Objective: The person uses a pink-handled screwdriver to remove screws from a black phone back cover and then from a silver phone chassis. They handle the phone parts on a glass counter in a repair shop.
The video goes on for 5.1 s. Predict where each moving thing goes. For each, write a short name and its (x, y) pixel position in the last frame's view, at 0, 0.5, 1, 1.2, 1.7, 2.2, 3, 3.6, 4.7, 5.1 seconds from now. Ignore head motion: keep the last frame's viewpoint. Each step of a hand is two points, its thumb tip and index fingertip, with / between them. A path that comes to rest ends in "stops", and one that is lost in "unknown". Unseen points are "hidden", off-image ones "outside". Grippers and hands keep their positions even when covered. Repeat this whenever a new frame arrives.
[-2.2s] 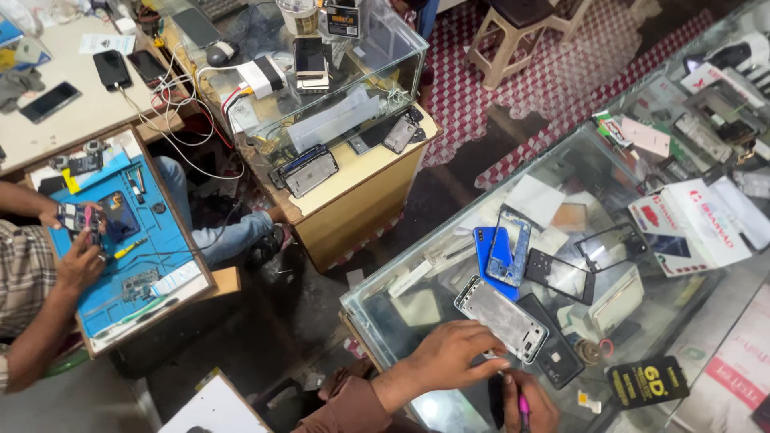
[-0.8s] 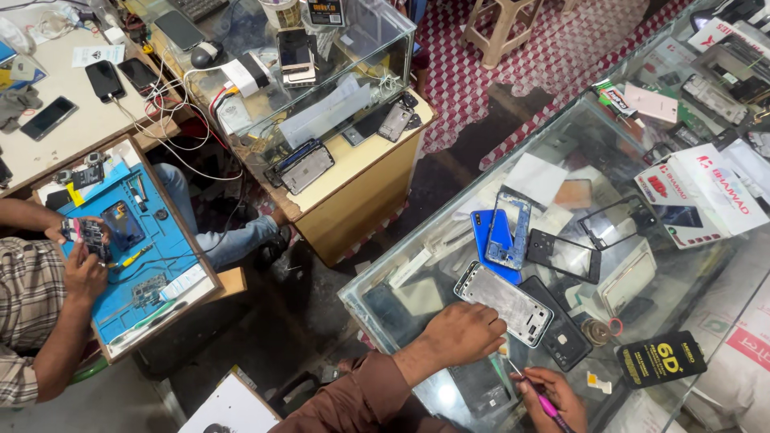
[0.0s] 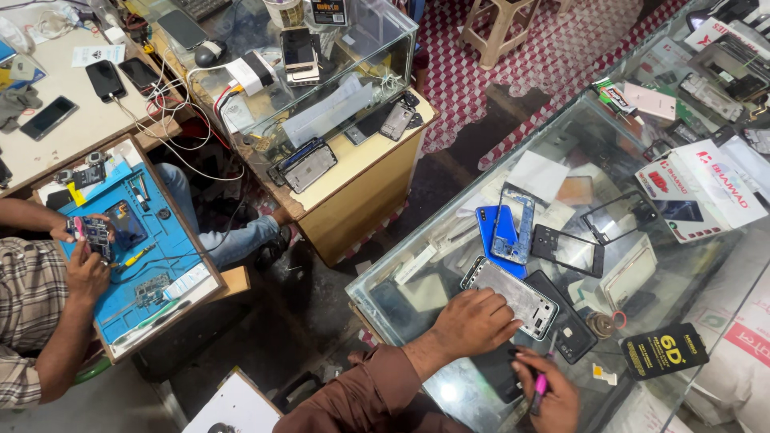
pink-handled screwdriver: (540, 384) (559, 385) (536, 375) (541, 370) (544, 372) stops
black phone with back cover: (499, 368) (522, 325) (505, 322) (497, 311) (509, 317) stops
left hand: (520, 325)/(504, 321) (525, 335)/(526, 314) (515, 323)/(517, 322) (507, 308)/(511, 317) (522, 339)/(522, 335) (519, 333)/(518, 328) stops
right hand: (513, 360)/(518, 350) (538, 351)/(544, 343) (519, 346)/(524, 332) (522, 344)/(530, 332) (533, 346)/(531, 337) stops

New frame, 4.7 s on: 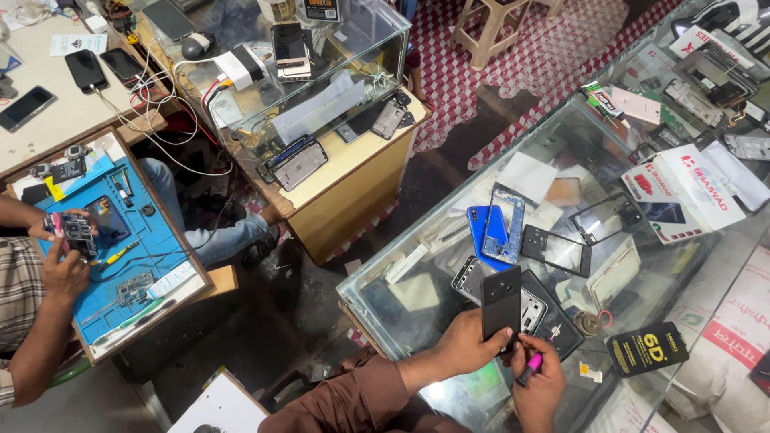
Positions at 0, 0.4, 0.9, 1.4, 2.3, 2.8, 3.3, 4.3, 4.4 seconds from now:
pink-handled screwdriver: (533, 363) (534, 366) (545, 378) (612, 405) (536, 375) (527, 369) stops
black phone with back cover: (500, 312) (503, 312) (474, 298) (467, 305) (497, 326) (492, 323) (493, 322) stops
left hand: (508, 333)/(504, 329) (509, 334)/(506, 328) (487, 316)/(489, 309) (481, 322)/(483, 319) (500, 351)/(504, 338) (496, 343)/(500, 335) (496, 343)/(497, 334) (496, 332)/(495, 320) (496, 331)/(496, 320)
right hand: (515, 343)/(521, 333) (520, 344)/(520, 338) (530, 352)/(534, 349) (590, 372)/(601, 381) (512, 350)/(523, 334) (508, 345)/(509, 333) stops

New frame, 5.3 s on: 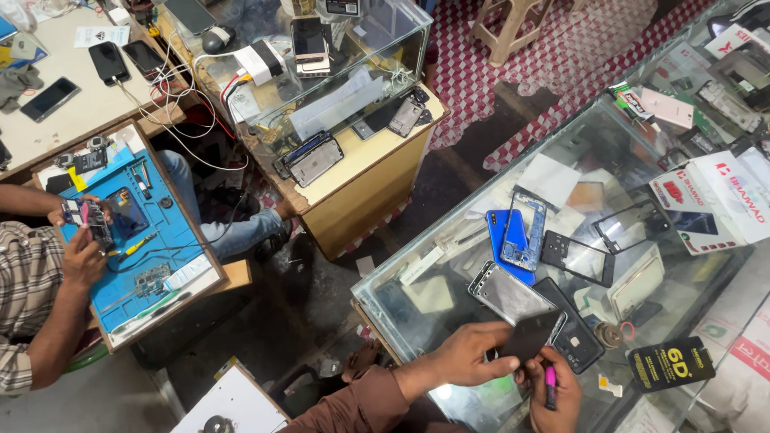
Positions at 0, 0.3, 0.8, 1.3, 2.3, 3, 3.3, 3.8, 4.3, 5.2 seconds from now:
black phone with back cover: (527, 340) (521, 359) (522, 348) (513, 351) (506, 339) (510, 349) (507, 349) (507, 354) stops

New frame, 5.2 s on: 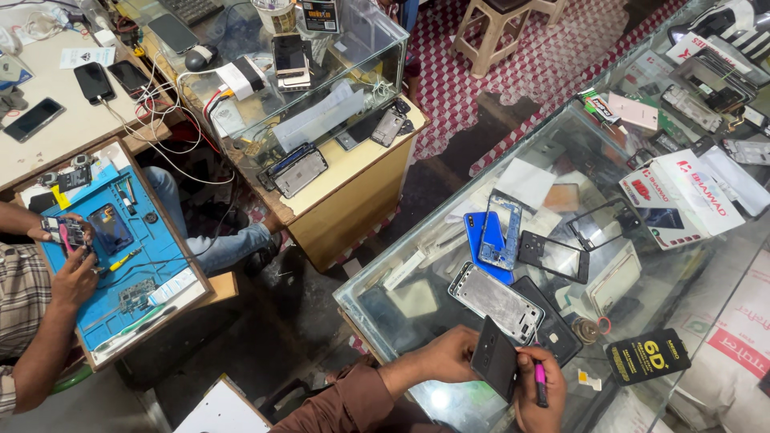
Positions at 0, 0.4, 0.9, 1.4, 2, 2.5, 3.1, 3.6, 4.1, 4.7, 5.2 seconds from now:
pink-handled screwdriver: (540, 376) (536, 375) (534, 376) (536, 377) (538, 376) (543, 401) (524, 394) (544, 403) (547, 400) (553, 390) (553, 389)
black phone with back cover: (496, 358) (489, 347) (491, 348) (503, 352) (491, 348) (482, 362) (482, 368) (479, 363) stops
left hand: (494, 379)/(497, 363) (495, 360)/(502, 356) (497, 362)/(500, 348) (498, 360)/(506, 340) (493, 398)/(513, 326) (471, 329)/(470, 302) (490, 385)/(492, 356) (491, 379)/(489, 357) (492, 375)/(488, 355) (493, 374)/(489, 350) (494, 373)/(490, 349)
right hand: (521, 351)/(517, 344) (518, 350)/(516, 345) (516, 349)/(515, 345) (519, 351)/(513, 346) (519, 349)/(518, 346) (522, 369)/(528, 363) (510, 370)/(514, 361) (543, 384)/(527, 348) (527, 366)/(528, 353) (529, 362)/(523, 361) (532, 359)/(525, 355)

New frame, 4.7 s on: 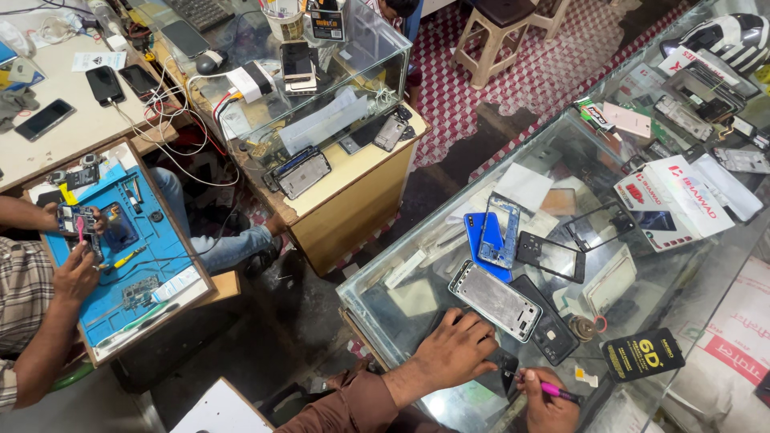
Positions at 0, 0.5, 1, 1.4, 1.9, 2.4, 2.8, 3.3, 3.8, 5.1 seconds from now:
pink-handled screwdriver: (551, 390) (551, 388) (551, 387) (542, 397) (537, 398) (539, 400) (537, 402) (536, 403) (538, 398) (544, 400)
right hand: (527, 362)/(522, 361) (530, 358)/(523, 355) (531, 359)/(521, 357) (520, 366)/(517, 368) (515, 365)/(514, 366) (515, 367)/(513, 370) (513, 369)/(512, 369) (513, 371)/(511, 373) (515, 366)/(514, 367) (519, 366)/(516, 366)

